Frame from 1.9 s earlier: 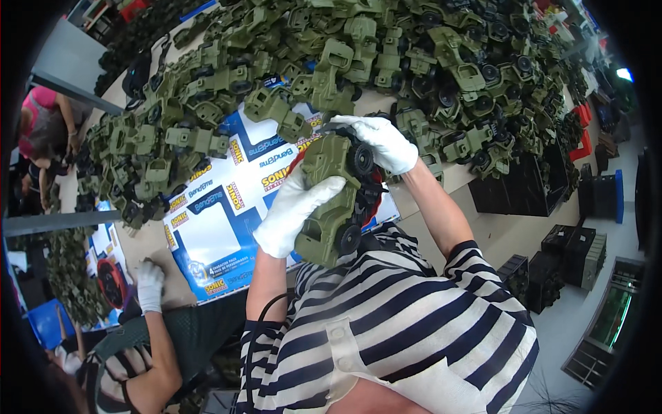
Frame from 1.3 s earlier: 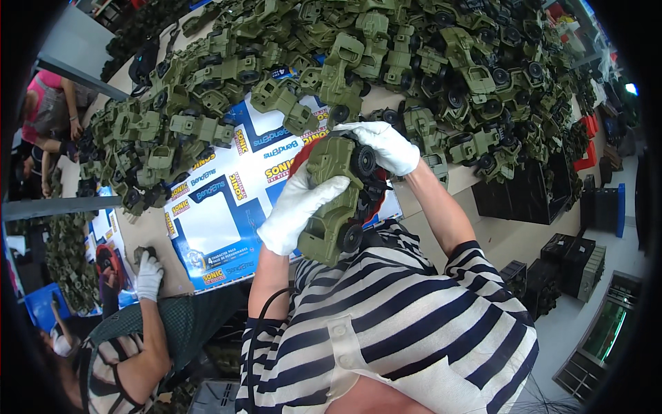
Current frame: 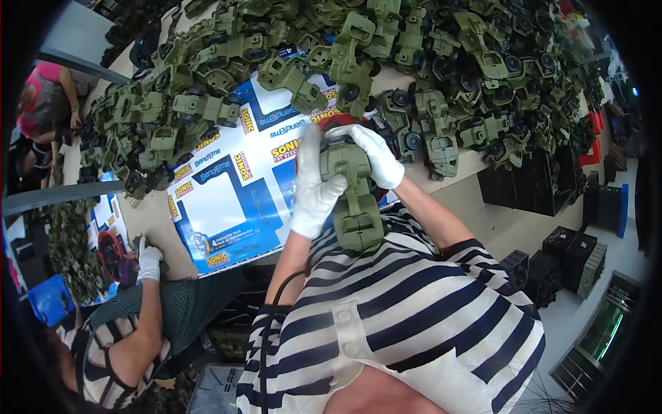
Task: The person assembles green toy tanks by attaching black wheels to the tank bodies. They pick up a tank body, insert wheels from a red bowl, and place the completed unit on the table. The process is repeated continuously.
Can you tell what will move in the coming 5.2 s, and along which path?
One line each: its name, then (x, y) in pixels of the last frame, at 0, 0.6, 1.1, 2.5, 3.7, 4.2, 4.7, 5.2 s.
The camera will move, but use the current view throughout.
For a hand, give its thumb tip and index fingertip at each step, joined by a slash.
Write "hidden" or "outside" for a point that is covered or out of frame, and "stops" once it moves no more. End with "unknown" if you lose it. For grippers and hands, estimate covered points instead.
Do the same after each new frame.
green toy truck: (352, 193) (340, 203) (462, 121) hidden hidden hidden hidden hidden
green toy truck: (291, 83) hidden hidden (282, 90) (210, 14) hidden hidden hidden
green toy truck: hidden hidden hidden hidden hidden hidden (212, 117) (277, 223)
small black plastic part: (339, 142) (319, 150) (467, 68) hidden hidden hidden hidden hidden
left hand: (349, 177)/(316, 127) (304, 158)/(305, 143) (368, 109)/(343, 76) (284, 75)/(261, 73) outside/(209, 4) (164, 94)/(149, 101) (239, 146)/(236, 137) (273, 245)/(278, 236)
right hand: (354, 130)/(333, 131) (322, 165)/(324, 133) (472, 162)/(466, 136) (345, 173)/(347, 155) (377, 143)/(378, 131) (374, 132)/(373, 120) (357, 141)/(355, 128) (343, 142)/(340, 129)

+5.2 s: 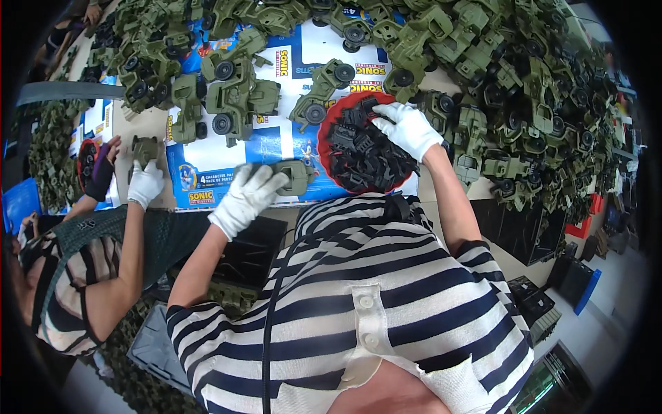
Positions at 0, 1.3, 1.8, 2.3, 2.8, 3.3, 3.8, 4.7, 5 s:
green toy truck: (279, 178) (348, 189) (361, 179) (380, 172) (379, 187) (399, 143) hidden hidden hidden
green toy truck: (322, 93) (322, 93) (322, 93) (322, 93) (322, 93) (317, 86) (312, 80) (286, 152) (280, 157)
small black plastic part: hidden (372, 123) (381, 114) (390, 116) (387, 134) (404, 84) hidden hidden hidden
left hand: (268, 200)/(276, 192) (363, 192)/(355, 136) (378, 174)/(374, 130) (391, 171)/(359, 111) (387, 153)/(379, 118) (337, 81)/(315, 61) (320, 96)/(309, 75) (299, 150)/(287, 138) (295, 152)/(288, 140)
right hand: (378, 122)/(379, 109) (395, 145)/(376, 119) (407, 131)/(387, 115) (413, 113)/(386, 114) (380, 154)/(393, 121) (412, 159)/(399, 134) (609, 122)/(599, 119) (364, 141)/(368, 131) (367, 166)/(372, 141)

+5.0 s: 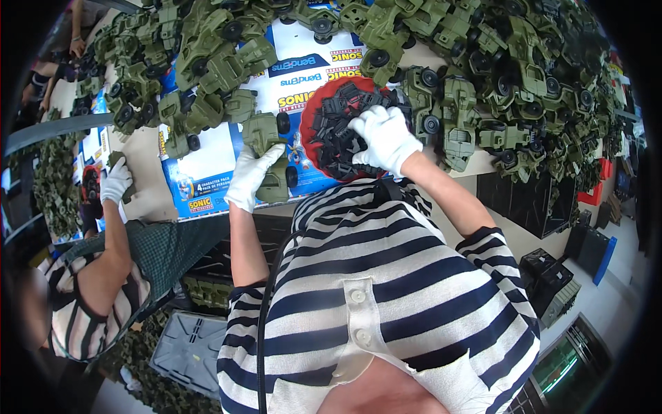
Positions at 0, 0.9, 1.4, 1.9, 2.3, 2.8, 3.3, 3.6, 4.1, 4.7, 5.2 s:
green toy truck: (267, 156) (312, 159) (331, 150) (336, 146) (354, 142) (351, 158) (378, 113) hidden hidden hidden hidden
small black plastic part: hidden (354, 80) (363, 74) (358, 79) (354, 81) (345, 101) hidden hidden hidden hidden hidden
left hand: (280, 149)/(273, 138) (327, 152)/(320, 118) (352, 140)/(347, 105) (354, 134)/(349, 104) (373, 134)/(347, 99) (334, 126)/(329, 98) (344, 73)/(331, 49) (330, 64)/(317, 50) (244, 77)/(218, 55) (228, 117)/(201, 83) (261, 118)/(247, 94)
right hand: (355, 153)/(357, 126) (359, 80)/(358, 68) (385, 74)/(356, 64) (380, 83)/(354, 72) (373, 74)/(349, 79) (342, 131)/(345, 95) (398, 136)/(388, 100) unknown

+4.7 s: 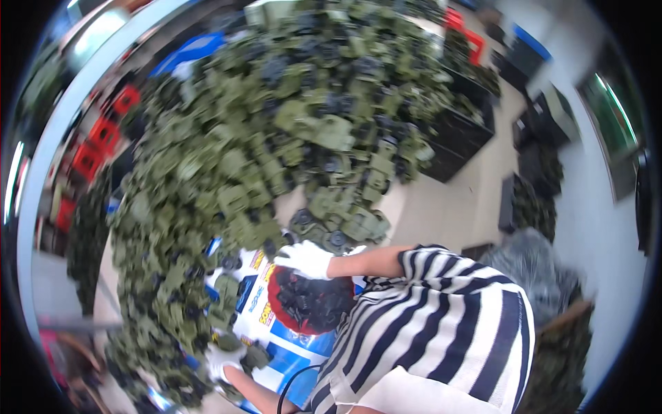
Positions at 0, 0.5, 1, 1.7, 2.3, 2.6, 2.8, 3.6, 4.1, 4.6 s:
green toy truck: hidden (276, 348) (276, 348) (294, 358) (310, 328) (312, 330) (312, 330) (324, 307) (331, 316) (301, 292)
green toy truck: hidden (239, 339) (264, 347) stops
small black plastic part: hidden hidden hidden (301, 282) (287, 294) (282, 288) (279, 289) (283, 285) (292, 293) hidden
left hand: (244, 351)/(208, 345) (259, 339)/(238, 333) (268, 354)/(251, 355) (294, 348)/(268, 340) (319, 322)/(276, 310) (312, 323)/(293, 306) (310, 321)/(297, 305) (317, 301)/(274, 298) (298, 304)/(283, 295) (262, 296)/(241, 287)
right hand: (296, 271)/(278, 260) (288, 258)/(287, 256) (285, 269)/(275, 264) (307, 290)/(296, 281) (308, 296)/(298, 288) (294, 285)/(277, 278) (297, 282)/(282, 279) (284, 267)/(281, 278) (303, 300)/(289, 288) (322, 304)/(298, 277)

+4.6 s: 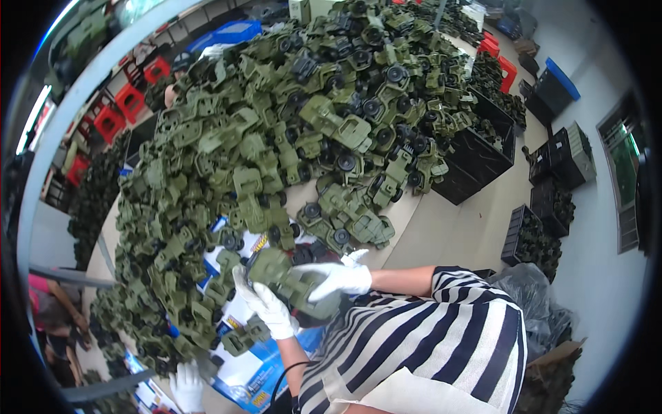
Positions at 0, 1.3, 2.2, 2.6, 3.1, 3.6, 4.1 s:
green toy truck: (248, 334) (257, 330) (294, 325) (304, 325) (304, 324) (305, 304) (310, 316)
small black plastic part: hidden (291, 294) (265, 282) (269, 291) (279, 280) (268, 279) (277, 290)
left hand: (255, 283)/(236, 271) (267, 342)/(246, 322) (302, 322)/(267, 301) (313, 320)/(290, 297) (308, 314)/(297, 300) (308, 298)/(260, 290) (294, 304)/(265, 292)
right hand: (313, 298)/(293, 269) (298, 301)/(289, 287) (269, 279)/(260, 270) (307, 294)/(274, 284) (292, 277)/(277, 274) (272, 266)/(267, 276) (291, 294)/(275, 283)

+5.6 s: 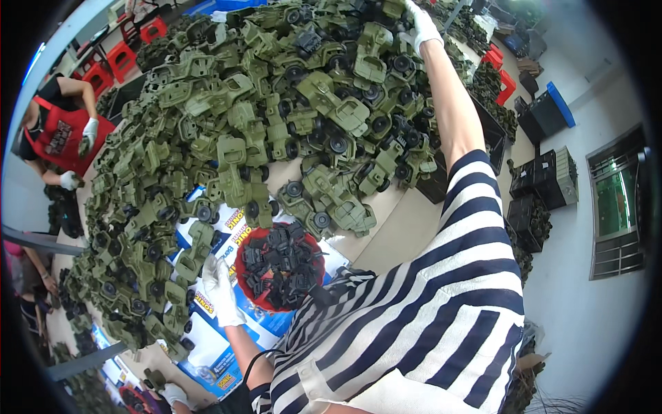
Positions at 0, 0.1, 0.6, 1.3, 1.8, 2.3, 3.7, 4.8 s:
green toy truck: (194, 252) (194, 252) (194, 252) (211, 274) (220, 308) (259, 317) (279, 314) (471, 192)
green toy truck: (178, 305) (178, 305) (179, 313) (184, 320) (184, 320) (184, 320) (184, 320) hidden
small black plastic part: hidden hidden hidden hidden hidden (244, 261) (243, 284) hidden
left hand: (218, 266)/(209, 259) (210, 279)/(205, 274) (185, 313)/(174, 315) (216, 269)/(191, 266) (219, 299)/(201, 289) (259, 308)/(242, 288) (242, 295)/(230, 281) (438, 245)/(426, 238)
right hand: (402, 5)/(413, 7) (383, 10)/(402, 7) (392, 5)/(411, 10) (295, 114)/(293, 98) (259, 265)/(248, 250) (252, 261)/(241, 255) (251, 296)/(238, 274) (472, 194)/(467, 190)

